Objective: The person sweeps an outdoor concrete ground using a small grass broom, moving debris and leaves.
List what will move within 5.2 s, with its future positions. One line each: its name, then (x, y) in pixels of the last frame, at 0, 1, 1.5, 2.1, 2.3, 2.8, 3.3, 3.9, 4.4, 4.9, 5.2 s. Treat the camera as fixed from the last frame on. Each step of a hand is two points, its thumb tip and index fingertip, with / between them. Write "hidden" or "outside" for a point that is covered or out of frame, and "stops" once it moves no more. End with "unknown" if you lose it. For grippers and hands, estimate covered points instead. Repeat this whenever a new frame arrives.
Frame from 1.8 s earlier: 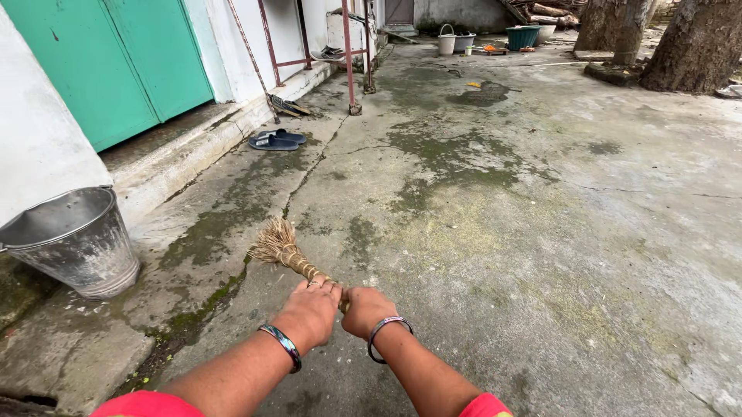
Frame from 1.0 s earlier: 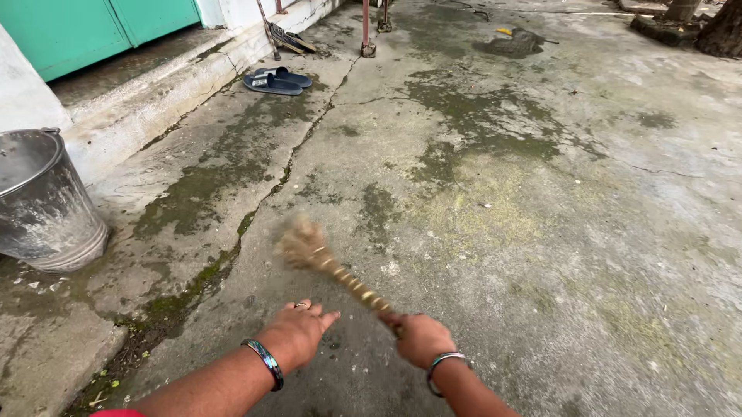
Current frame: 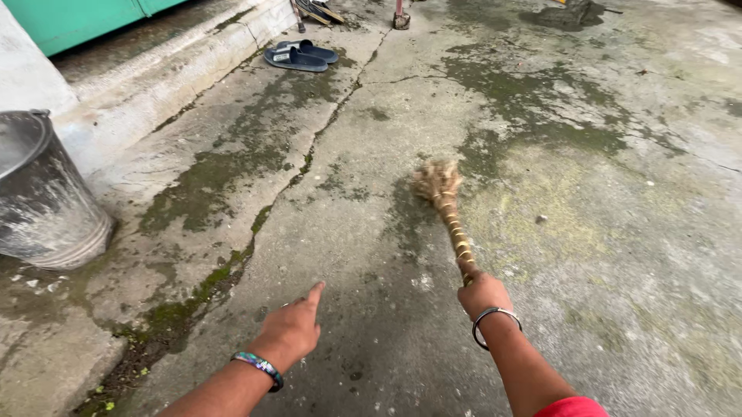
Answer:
small grass broom: (454, 229) (480, 267) (595, 276) (448, 240) (514, 228) (490, 273) (430, 380) (426, 305) (459, 297) (401, 255) (406, 226)
left hand: (317, 327)/(319, 282) (402, 349)/(403, 307) (442, 329)/(446, 301) (437, 296)/(430, 283) (438, 297)/(436, 289) (464, 300)/(462, 282) (438, 416)/(457, 358) (432, 322)/(438, 302) (456, 312)/(462, 293) (397, 276)/(408, 255) (404, 247)/(414, 229)
right hand: (463, 293)/(453, 267) (489, 350)/(484, 323) (600, 349)/(596, 317) (477, 297)/(467, 285) (517, 286)/(529, 259) (498, 331)/(494, 321) outside (499, 381)/(500, 347) outside/(540, 355) (484, 332)/(473, 290) (472, 300)/(471, 259)

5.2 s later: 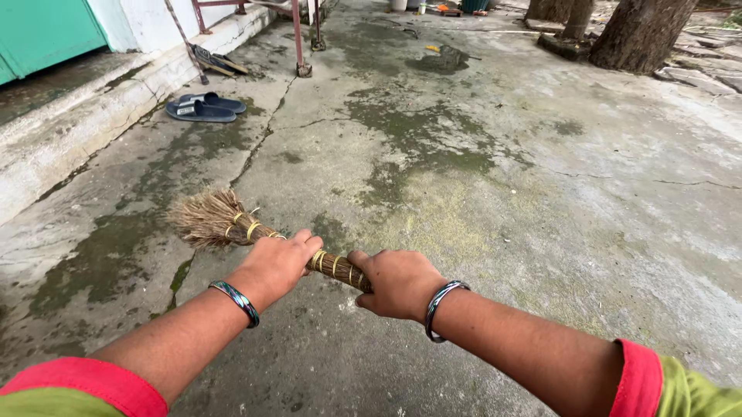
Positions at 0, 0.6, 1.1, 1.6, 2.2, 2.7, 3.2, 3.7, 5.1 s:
small grass broom: (299, 250) (290, 252) (277, 233) (382, 203) (352, 225) (295, 213) (183, 259) (250, 211) (178, 251)
left hand: (304, 270)/(310, 252) (308, 273)/(311, 252) (271, 240)/(284, 236) (300, 243)/(313, 239) (286, 236)/(313, 215) (262, 231)/(288, 197) (137, 230)/(148, 225) (120, 255)/(142, 243) (119, 269)/(122, 262)
right hand: (360, 304)/(357, 269) (376, 291)/(367, 259) (315, 280)/(321, 248) (396, 248)/(395, 228) (358, 265)/(363, 248) (311, 278)/(314, 276) (198, 325)/(216, 305) (243, 235)/(262, 220) (200, 298)/(202, 272)

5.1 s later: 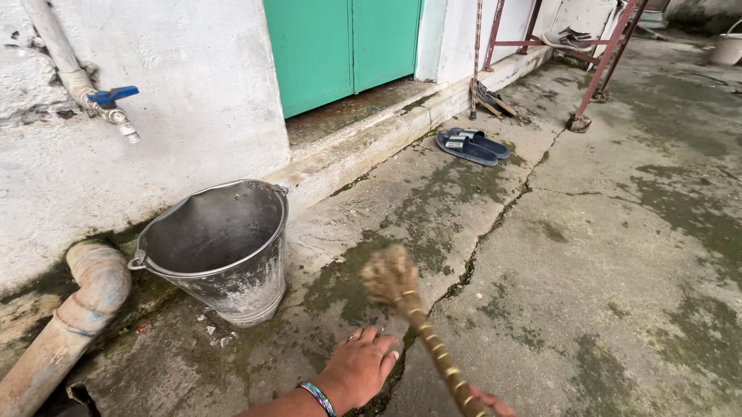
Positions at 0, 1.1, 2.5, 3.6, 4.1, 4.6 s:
small grass broom: (431, 339) (465, 342) outside outside outside (721, 413)
left hand: (394, 356)/(392, 341) (493, 371)/(503, 343) outside/(573, 410) (590, 382)/(606, 368) outside (650, 393)/(656, 385)
right hand: outside/(446, 375) outside/(494, 393) outside outside outside outside

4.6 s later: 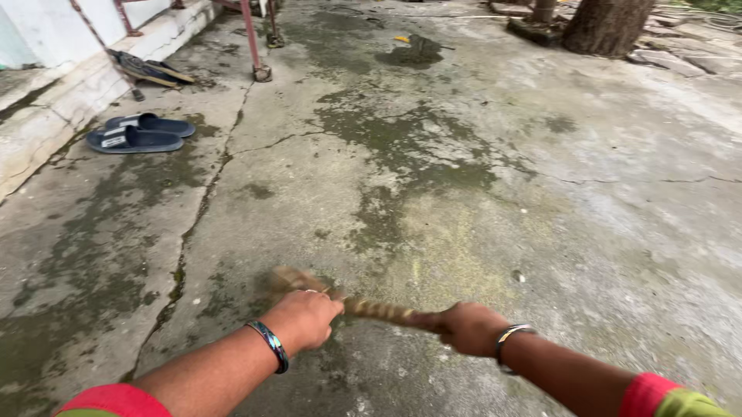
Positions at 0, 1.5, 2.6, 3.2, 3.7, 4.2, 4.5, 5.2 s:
small grass broom: (369, 309) (488, 267) (306, 265) (352, 230) (405, 227) (293, 269) (291, 268) (350, 208)
left hand: (324, 328)/(331, 315) (326, 300)/(338, 280) (288, 284)/(296, 250) (300, 276)/(309, 239) (307, 277)/(320, 243) (309, 293)/(330, 272) (305, 287)/(326, 268) (275, 257)/(299, 228)
right hand: (442, 333)/(414, 317) (542, 323)/(526, 299) (352, 304)/(352, 303) (380, 279)/(385, 282) (425, 269)/(422, 253) (340, 302)/(324, 289) (341, 306)/(326, 293) (358, 253)/(358, 236)

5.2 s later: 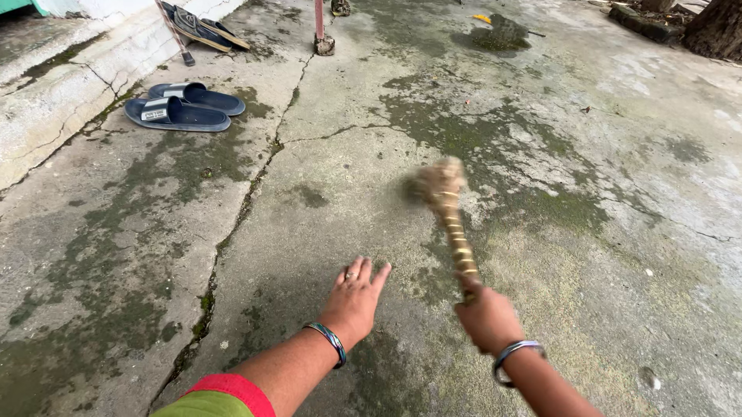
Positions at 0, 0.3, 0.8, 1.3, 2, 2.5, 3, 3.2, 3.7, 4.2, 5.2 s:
small grass broom: (457, 241) (340, 252) (323, 269) (617, 318) (677, 376) (642, 333) outside outside outside outside outside
left hand: (351, 295)/(386, 259) (332, 285)/(352, 250) (340, 308)/(353, 263) (343, 342)/(377, 304) (433, 367)/(485, 330) (516, 401)/(566, 367) outside outside outside/(564, 406) outside/(580, 414) outside/(523, 380)
right hand: (461, 310)/(461, 281) (385, 309)/(377, 303) (374, 333)/(357, 306) (574, 379)/(585, 346) outside outside outside outside outside outside outside

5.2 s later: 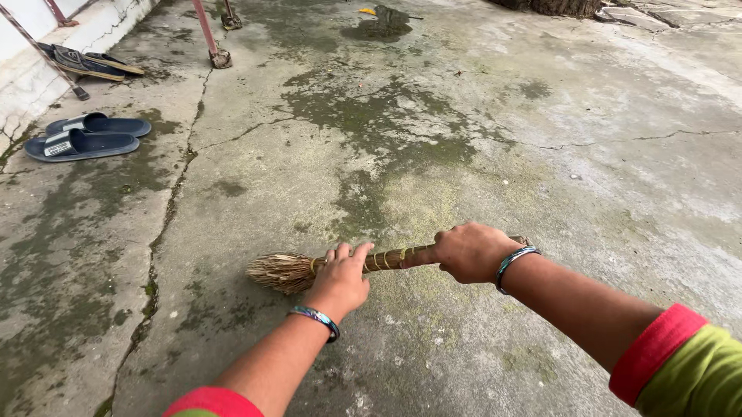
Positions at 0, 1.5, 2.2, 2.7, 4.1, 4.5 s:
small grass broom: (383, 261) (201, 220) (249, 142) (189, 162) (49, 226) (57, 174)
left hand: (365, 281)/(368, 245) (195, 221)/(208, 212) (257, 149)/(265, 147) (216, 186)/(223, 180) (71, 229)/(69, 231) (46, 227)/(48, 230)
right hand: (446, 265)/(407, 261) (240, 209)/(241, 195) (286, 174)/(287, 152) (223, 201)/(223, 173) (120, 215)/(99, 214) (93, 219)/(81, 208)

